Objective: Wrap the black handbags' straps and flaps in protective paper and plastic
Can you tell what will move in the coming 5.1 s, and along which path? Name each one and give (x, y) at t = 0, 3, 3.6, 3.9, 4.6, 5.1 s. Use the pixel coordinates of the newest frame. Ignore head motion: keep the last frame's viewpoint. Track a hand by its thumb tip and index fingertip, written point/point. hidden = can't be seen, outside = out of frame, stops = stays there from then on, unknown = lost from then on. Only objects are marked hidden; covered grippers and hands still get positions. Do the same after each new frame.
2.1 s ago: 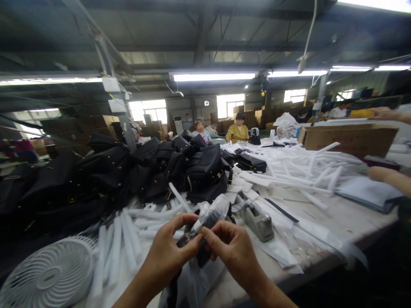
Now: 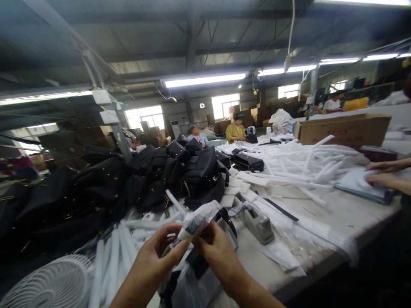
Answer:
white hang tag with string: hidden outside outside (202, 299) (185, 276) (186, 274)
left hand: (190, 238)/(187, 229) outside (136, 283)/(139, 289) (147, 261)/(153, 262) (178, 272)/(182, 262) (175, 260)/(177, 257)
right hand: (188, 235)/(190, 223) outside outside (197, 287)/outside (177, 266)/(178, 290) (178, 265)/(177, 284)

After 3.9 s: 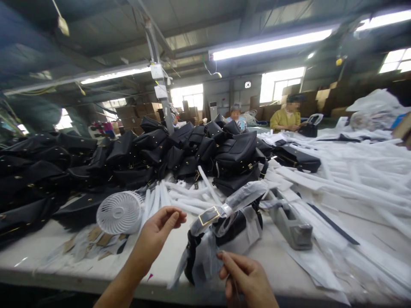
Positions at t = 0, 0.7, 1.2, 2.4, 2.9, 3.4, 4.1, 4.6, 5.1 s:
white hang tag with string: (223, 264) (210, 239) (211, 238) (217, 251) (201, 261) (187, 253) (191, 246) (191, 247) (183, 241)
left hand: (183, 215)/(186, 217) (205, 234)/(208, 227) (204, 224)/(205, 222) (180, 209)/(179, 208) (166, 221)/(166, 218) (163, 249)/(166, 238) (171, 250)/(172, 237) (170, 260)/(172, 249) (160, 242)/(157, 225)
right hand: (220, 253)/(215, 272) (204, 229)/(202, 246) (205, 228)/(201, 242) (213, 255)/(211, 238) (212, 280)/(202, 258) (199, 253)/(187, 253) (193, 246)/(187, 247) (193, 246)/(187, 246) (191, 243)/(181, 243)

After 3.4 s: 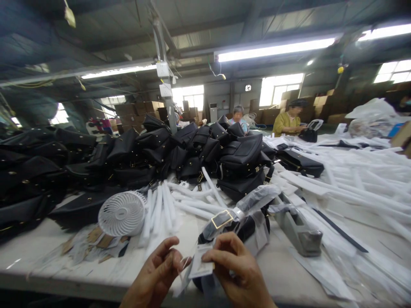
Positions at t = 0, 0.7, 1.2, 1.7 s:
white hang tag with string: (203, 260) (205, 252) (205, 253) (199, 247)
left hand: (179, 256)/(179, 243) (184, 256)/(183, 241) (183, 267)/(182, 254) (175, 248)/(169, 229)
right hand: (217, 260)/(204, 261) (209, 253)/(203, 254) (210, 253)/(203, 253) (207, 250)/(197, 249)

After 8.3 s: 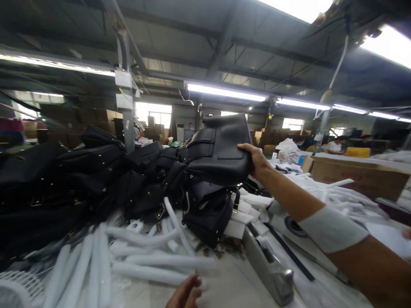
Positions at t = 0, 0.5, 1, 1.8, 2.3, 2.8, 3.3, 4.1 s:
black handbag with gold clasp: (220, 150) outside outside outside outside outside outside outside
right hand: (237, 147)/(234, 147) outside outside outside outside outside outside outside

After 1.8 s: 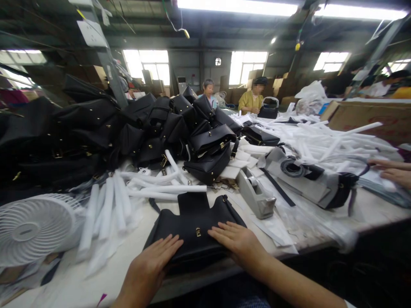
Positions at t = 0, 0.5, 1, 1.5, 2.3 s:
black handbag with gold clasp: (195, 233) (194, 229) (193, 228) (196, 244) (193, 244)
left hand: (158, 260)/(182, 241) (178, 258)/(197, 230) (179, 252)/(195, 235) (185, 272)/(203, 257) (195, 267)/(196, 262)
right hand: (227, 247)/(208, 233) (213, 261)/(200, 226) (214, 245)/(200, 231) (216, 259)/(206, 246) (201, 244)/(195, 225)

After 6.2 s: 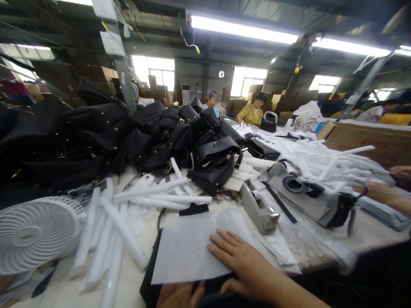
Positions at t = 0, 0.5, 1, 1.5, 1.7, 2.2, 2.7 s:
white protective paper sheet: (200, 246) (213, 231) (191, 253) (193, 255) (195, 250) (196, 252) (201, 218)
left hand: (196, 286)/(202, 279) (199, 295)/(215, 280) (193, 305)/(207, 287) outside/(211, 306) (204, 282)/(209, 256) (205, 293)/(208, 260) (203, 253)/(205, 241)
right hand: (224, 304)/(207, 249) (223, 257)/(203, 243) (220, 280)/(197, 267) (220, 285)/(199, 269) (221, 284)/(200, 265) (227, 273)/(209, 251) (231, 233)/(221, 227)

